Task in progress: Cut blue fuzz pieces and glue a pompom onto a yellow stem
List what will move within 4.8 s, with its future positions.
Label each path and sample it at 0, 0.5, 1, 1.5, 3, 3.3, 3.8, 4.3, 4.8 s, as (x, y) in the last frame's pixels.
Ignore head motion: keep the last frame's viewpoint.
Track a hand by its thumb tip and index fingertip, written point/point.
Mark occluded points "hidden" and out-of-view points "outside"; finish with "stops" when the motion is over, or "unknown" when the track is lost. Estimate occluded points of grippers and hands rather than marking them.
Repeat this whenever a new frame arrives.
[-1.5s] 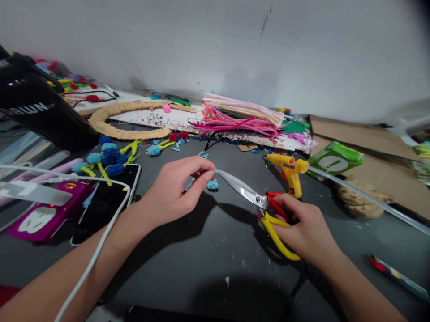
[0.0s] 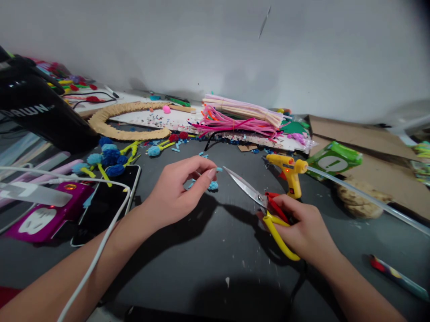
left hand: (216, 176)/(216, 174) (217, 176)/(216, 175) (216, 176)/(216, 176) (215, 178)/(214, 181) (217, 175)/(212, 185) stops

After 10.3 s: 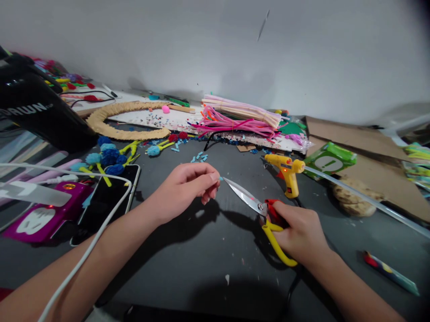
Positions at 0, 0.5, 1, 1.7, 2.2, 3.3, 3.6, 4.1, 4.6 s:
scissors with red and yellow handles: (262, 208) (268, 202) (259, 204) stops
right hand: (265, 216)/(276, 225) (263, 215)/(272, 212) (261, 218)/(266, 212) (265, 217)/(265, 208) (265, 216)/(264, 208) (264, 219)/(264, 214) stops

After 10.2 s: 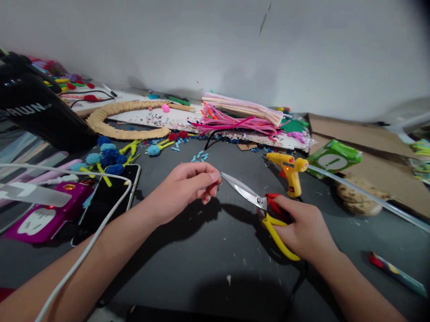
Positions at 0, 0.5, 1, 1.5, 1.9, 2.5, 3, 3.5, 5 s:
right hand: (267, 217)/(268, 211) (267, 216)/(270, 214) (268, 215)/(277, 221) (262, 219)/(275, 218) (263, 216)/(269, 213) (263, 217)/(267, 210) (265, 217)/(266, 210) (263, 217)/(267, 214) (260, 219)/(267, 215)

